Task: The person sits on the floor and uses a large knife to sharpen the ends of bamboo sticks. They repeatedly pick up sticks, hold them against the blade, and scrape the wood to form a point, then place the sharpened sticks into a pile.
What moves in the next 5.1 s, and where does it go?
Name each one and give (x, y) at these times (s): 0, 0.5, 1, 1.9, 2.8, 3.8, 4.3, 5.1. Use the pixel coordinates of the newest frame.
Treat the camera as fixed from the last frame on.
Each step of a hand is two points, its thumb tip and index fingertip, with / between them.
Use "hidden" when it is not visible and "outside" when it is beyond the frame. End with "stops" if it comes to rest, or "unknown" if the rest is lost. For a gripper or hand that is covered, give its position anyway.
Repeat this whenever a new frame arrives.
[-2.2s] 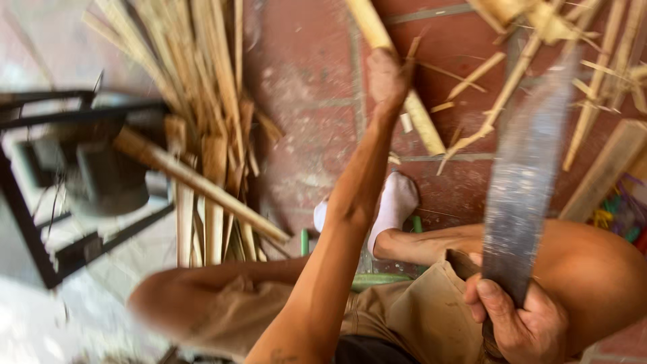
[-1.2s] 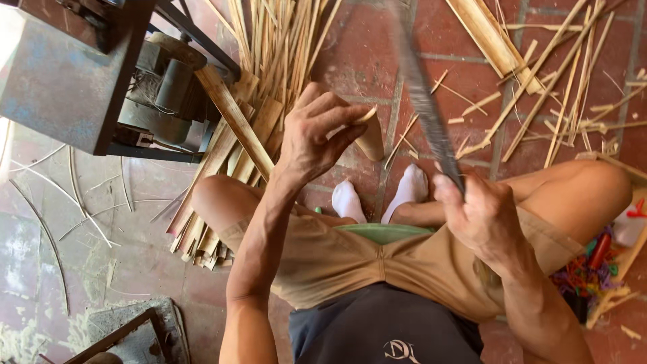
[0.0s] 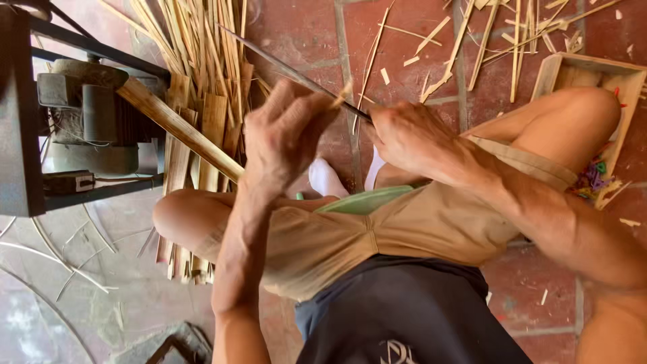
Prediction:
large knife: (349, 108) (278, 104) (270, 131) (283, 90) (347, 63) (267, 156) (338, 80) (268, 130)
narrow bamboo slat: (342, 98) (322, 94) (314, 105) (333, 85) (345, 45) (332, 122) (327, 69) (331, 97)
left hand: (353, 69)/(347, 59) (308, 112)/(308, 103) (310, 133)/(315, 123) (321, 105)/(322, 92) (324, 84)/(324, 79) (333, 141)/(336, 120) (321, 85)/(318, 79) (320, 131)/(319, 117)
right hand: (370, 119)/(383, 115) (366, 150)/(375, 142) (374, 155)/(368, 137) (367, 142)/(379, 137) (388, 101)/(393, 102) (367, 156)/(369, 142) (380, 107)/(395, 113) (382, 152)/(375, 134)

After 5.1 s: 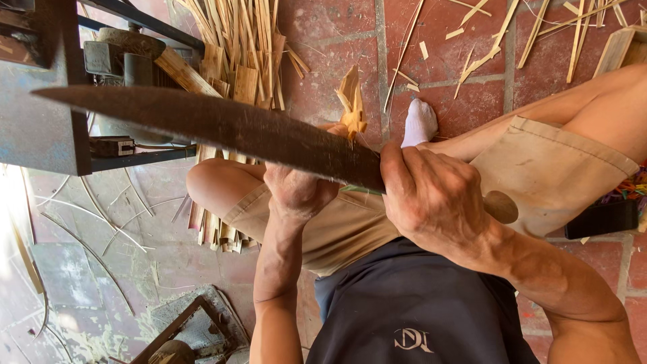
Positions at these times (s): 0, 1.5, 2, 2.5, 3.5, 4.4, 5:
large knife: (288, 145) (300, 107) (297, 143) (280, 180) (581, 40) (568, 38) (467, 84)
narrow bamboo slat: (351, 113) (358, 98) (359, 105) (374, 135) (199, 98) (213, 153) (213, 153)
left hand: (339, 146)/(339, 134) (345, 124)/(342, 112) (359, 141)/(344, 126) (359, 130)/(355, 113) (202, 15)/(192, 19) outside (322, 3)/outside
right hand: (401, 168)/(395, 151) (383, 165)/(390, 155) (395, 169)/(392, 151) (375, 170)/(380, 141) (555, 72)/(543, 77) (534, 83)/(517, 85) (450, 98)/(444, 96)

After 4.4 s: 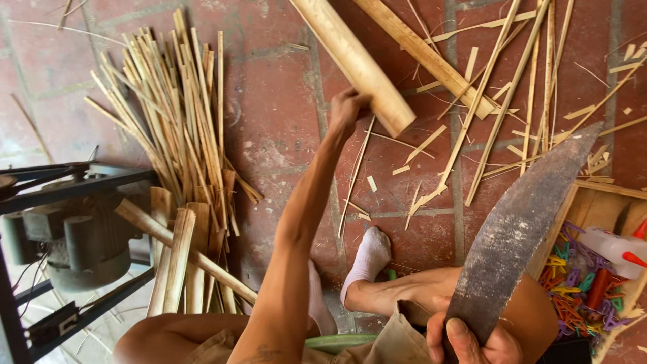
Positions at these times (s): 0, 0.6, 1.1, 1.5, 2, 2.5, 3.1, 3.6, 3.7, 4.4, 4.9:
large knife: (495, 258) (394, 297) (327, 351) outside outside (316, 345) (343, 349) outside outside (291, 310) outside
wide curved bamboo piece: (349, 56) outside outside outside hidden hidden hidden outside outside hidden outside
left hand: (369, 95)/(372, 91) (222, 262)/(197, 209) outside outside outside outside outside outside outside outside outside
right hand: (458, 317)/(447, 298) (378, 310)/(375, 296) outside/(328, 360) outside outside outside/(340, 361) outside/(346, 354) outside outside (336, 353)/(348, 352) outside

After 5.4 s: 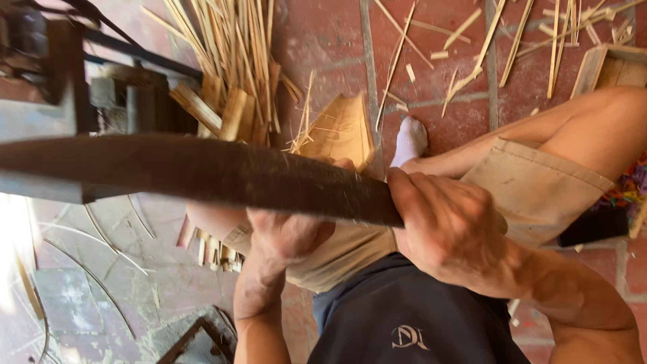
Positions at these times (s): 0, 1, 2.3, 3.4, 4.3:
large knife: (278, 182) (344, 131) (384, 187) (297, 119) (267, 136)
wide curved bamboo piece: (334, 136) (326, 116) (325, 132) (319, 108) (330, 111)
left hand: (337, 161)/(347, 149) (322, 125)/(319, 117) (325, 144)/(331, 130) (314, 129)/(316, 117) (321, 137)/(326, 123)
right hand: (385, 192)/(387, 161) (368, 160)/(378, 159) (353, 156)/(357, 146) (348, 153)/(358, 145) (354, 155)/(355, 147)

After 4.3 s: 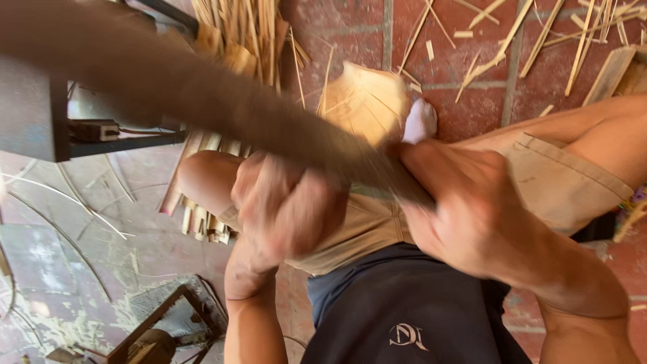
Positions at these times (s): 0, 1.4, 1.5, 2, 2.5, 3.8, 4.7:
large knife: (283, 131) (412, 140) (318, 121) (298, 151) (343, 99) (335, 125) (368, 118)
wide curved bamboo piece: (359, 111) (343, 123) (356, 126) (343, 127) (339, 88) (348, 118) (339, 118)
left hand: (344, 138)/(354, 125) (339, 136)/(332, 122) (340, 145)/(337, 133) (336, 160)/(348, 140) (336, 120)/(333, 114) (351, 140)/(347, 128) (346, 128)/(337, 118)
right hand: (379, 162)/(380, 153) (407, 143)/(412, 133) (387, 168)/(395, 143) (386, 180)/(382, 143) (399, 107)/(411, 113) (384, 178)/(394, 175) (389, 164)/(404, 165)

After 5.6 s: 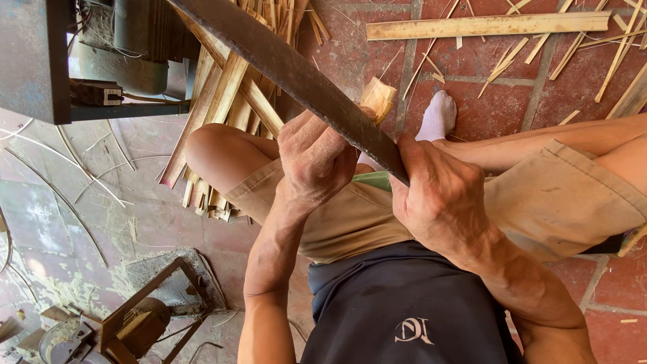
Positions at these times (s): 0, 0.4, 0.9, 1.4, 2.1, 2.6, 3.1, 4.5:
large knife: (329, 101) (308, 112) (364, 125) (391, 92) (362, 97) (539, 60) outside outside
wide curved bamboo piece: (374, 104) (372, 109) (365, 111) (374, 66) (353, 68) (224, 35) (173, 81) hidden
left hand: (358, 124)/(365, 116) (359, 132)/(364, 125) (357, 134)/(360, 111) (354, 111)/(351, 102) (351, 102)/(342, 94) (198, 20)/(194, 8) (336, 44)/(334, 32) outside
right hand: (392, 163)/(403, 142) (393, 163)/(402, 139) (382, 163)/(386, 155) (415, 136)/(424, 139) (376, 144)/(387, 143) (505, 122)/(497, 114) (627, 113)/(608, 106) (622, 169)/(604, 148)

